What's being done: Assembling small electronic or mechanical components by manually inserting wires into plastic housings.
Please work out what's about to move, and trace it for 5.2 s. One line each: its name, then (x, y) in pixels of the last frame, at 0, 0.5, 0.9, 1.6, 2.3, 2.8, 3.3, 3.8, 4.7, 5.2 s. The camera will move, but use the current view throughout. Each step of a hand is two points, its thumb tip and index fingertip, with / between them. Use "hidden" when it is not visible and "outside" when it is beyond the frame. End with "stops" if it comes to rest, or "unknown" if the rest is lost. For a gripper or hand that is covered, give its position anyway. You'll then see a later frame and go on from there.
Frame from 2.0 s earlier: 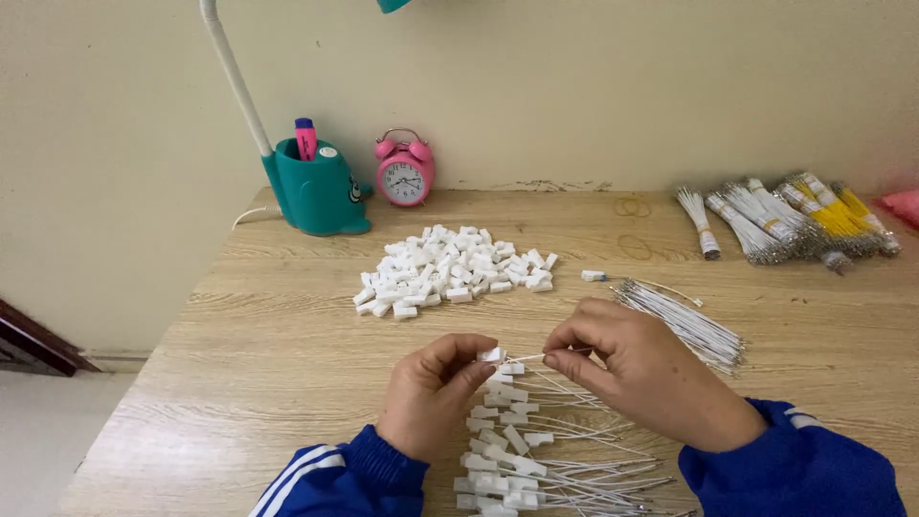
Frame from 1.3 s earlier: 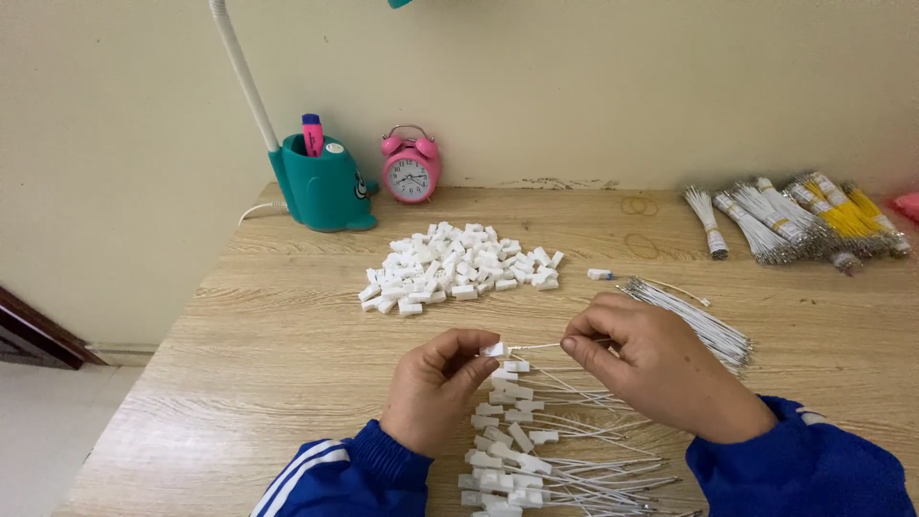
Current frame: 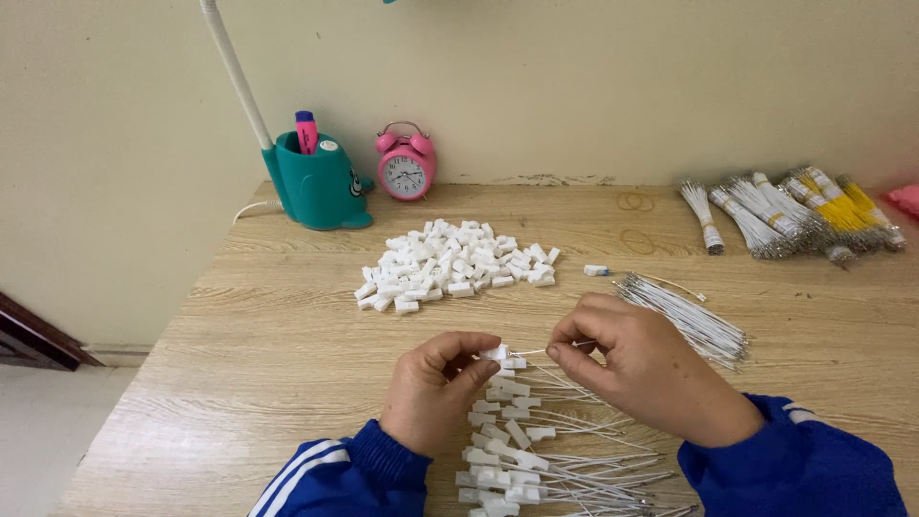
right hand: (555, 353)/(557, 357) (552, 353)/(555, 359) (547, 357)/(553, 361) (542, 358)/(541, 359) (552, 356)/(553, 359) (549, 359)/(551, 363) (547, 359)/(547, 363) (544, 360)/(546, 365) (529, 364)/(533, 364) (527, 362)/(527, 365)

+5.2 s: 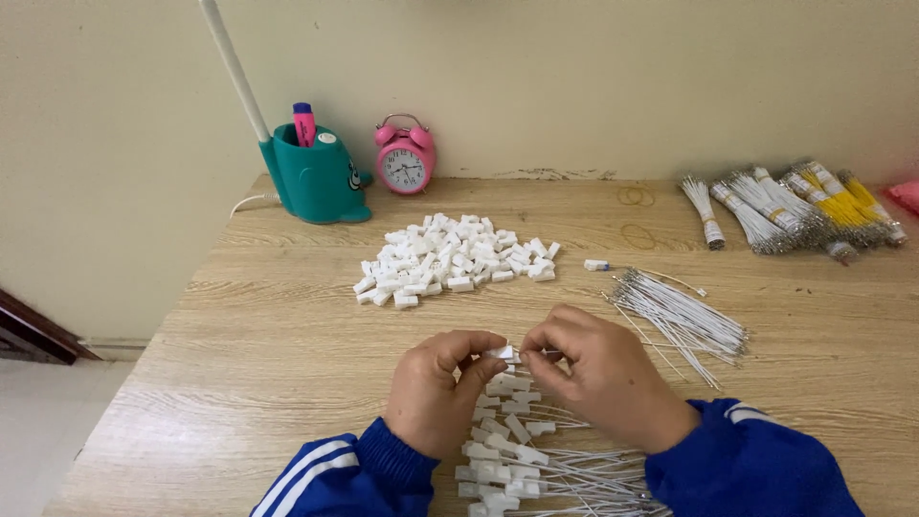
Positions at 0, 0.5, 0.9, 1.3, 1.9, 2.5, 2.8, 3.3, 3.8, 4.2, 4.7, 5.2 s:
white plastic connector housing: (500, 352) (495, 339) (462, 359) (460, 360) (460, 360) (460, 360) (460, 360) hidden hidden hidden hidden hidden
thin white wire: (554, 355) (527, 355) (496, 377) (537, 388) (537, 388) (537, 388) (537, 388) hidden hidden hidden hidden hidden
white plastic connector housing: hidden hidden hidden hidden hidden hidden hidden (466, 314) (489, 333) (501, 336) (504, 341) (495, 337)
thin white wire: hidden hidden hidden hidden hidden (671, 247) (631, 262) (556, 323) (543, 323) (552, 329) (548, 338) (535, 318)
left hand: (501, 362)/(501, 346) (434, 327)/(448, 307) (411, 324)/(419, 302) (461, 301)/(468, 277) (465, 298)/(474, 291) (450, 297)/(465, 287) (452, 291)/(462, 281) (462, 323)/(462, 290) (486, 342)/(486, 311) (507, 358)/(499, 320) (464, 333)/(469, 310) (487, 336)/(485, 330)
right hand: (528, 356)/(528, 359) (531, 362)/(531, 362) (499, 386)/(493, 379) (639, 315)/(637, 308) (629, 333)/(633, 340) (677, 254)/(680, 259) (637, 277)/(632, 267) (541, 325)/(548, 337) (530, 332)/(526, 325) (519, 352)/(521, 351) (517, 356)/(521, 368) (541, 322)/(521, 335)

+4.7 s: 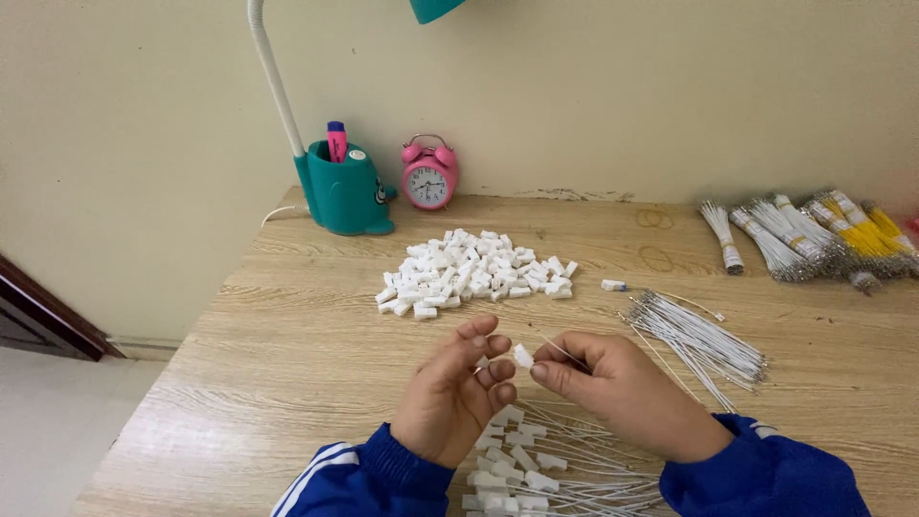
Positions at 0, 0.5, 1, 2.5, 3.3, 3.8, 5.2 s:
white plastic connector housing: (523, 355) (514, 350) (502, 345) (521, 355) (525, 361) (516, 382) (523, 374)
thin white wire: (566, 353) (554, 333) (563, 361) (571, 362) (572, 363) (576, 400) (581, 399)
left hand: (484, 345)/(489, 323) (506, 349)/(504, 343) (493, 338)/(493, 335) (510, 355)/(504, 348) (515, 359)/(507, 358) (511, 389)/(504, 373) (491, 353)/(495, 341)
right hand: (535, 370)/(539, 382) (560, 338)/(539, 350) (547, 362)/(553, 382) (548, 366)/(555, 380) (543, 362)/(547, 380) (652, 336)/(649, 343) (650, 317)/(656, 331)

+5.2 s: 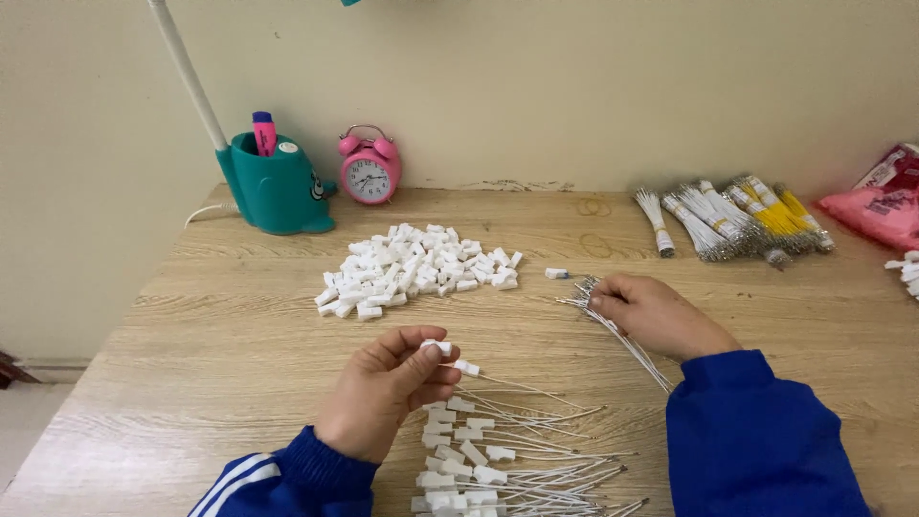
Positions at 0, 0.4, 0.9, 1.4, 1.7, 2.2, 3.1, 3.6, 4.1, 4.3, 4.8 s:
white plastic connector housing: (438, 348) (448, 349) (453, 350) (456, 350) (457, 354) (465, 358) (458, 354) (476, 362) stops
thin white wire: (592, 300) (547, 315) (512, 346) (517, 343) (516, 348) (516, 350) (507, 353) (527, 385) stops
left hand: (436, 350)/(441, 338) (444, 355)/(449, 334) (442, 355)/(458, 335) (445, 355)/(462, 337) (447, 357)/(465, 338) (454, 361)/(470, 343) (448, 356)/(456, 339) (357, 329)/(372, 306) (366, 336)/(374, 316) (370, 338)/(376, 330) (414, 341)/(418, 317)
right hand: (592, 303)/(598, 316) (549, 322)/(547, 326) (514, 351)/(514, 357) (516, 349)/(519, 351) (512, 354)/(514, 357) (502, 359)/(505, 358) (483, 359)/(485, 362) (539, 331)/(537, 324) (609, 317)/(614, 325) (605, 313)/(608, 317) (602, 285)/(602, 290)

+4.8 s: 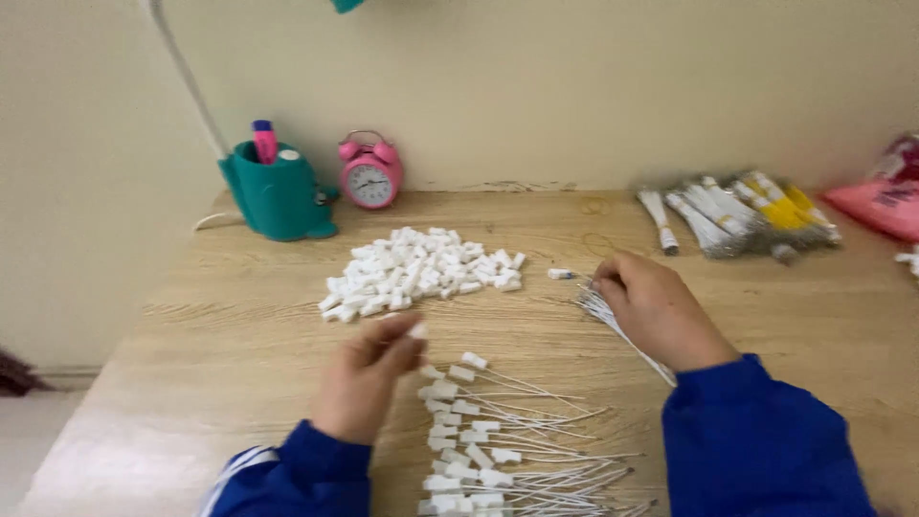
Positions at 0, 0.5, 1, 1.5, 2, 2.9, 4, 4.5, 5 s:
white plastic connector housing: (418, 332) (458, 349) stops
thin white wire: (589, 279) (509, 343) (509, 341) (508, 341) (514, 340) stops
left hand: (414, 342)/(418, 318) (448, 356)/(457, 340) (438, 344)/(458, 337) stops
right hand: (600, 282)/(599, 288) (507, 351)/(508, 350) (514, 346)/(516, 352) (510, 348)/(514, 350) (511, 347)/(514, 348) (507, 351)/(506, 357) (509, 345)/(512, 353) (507, 352)/(509, 361) (507, 351)/(510, 361)

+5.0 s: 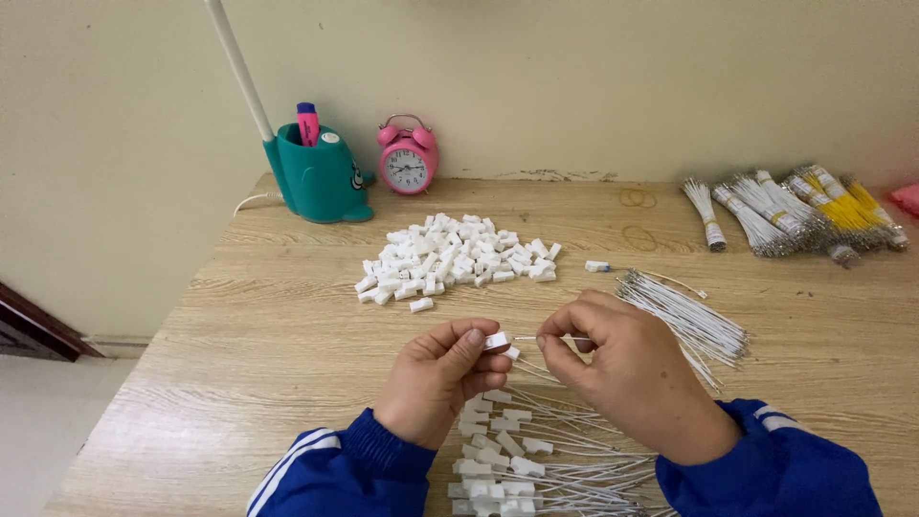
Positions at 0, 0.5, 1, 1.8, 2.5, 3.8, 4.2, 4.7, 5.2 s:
thin white wire: (554, 337) (555, 332) (555, 337) (555, 339) (557, 339) (558, 343) (560, 343) (555, 343) (563, 367)
left hand: (480, 334)/(495, 330) (478, 334)/(492, 329) (479, 334)/(494, 330) (481, 335)/(496, 331) (488, 346)/(499, 330) (491, 348)/(502, 333) (496, 353)/(505, 338) (488, 345)/(499, 330) (422, 322)/(430, 305)
right hand: (547, 342)/(549, 352) (557, 338)/(558, 348) (551, 342)/(553, 352) (543, 347)/(547, 353) (544, 346)/(546, 350) (542, 348)/(545, 354) (535, 347)/(536, 354) (526, 348)/(527, 352) (561, 325)/(565, 321)

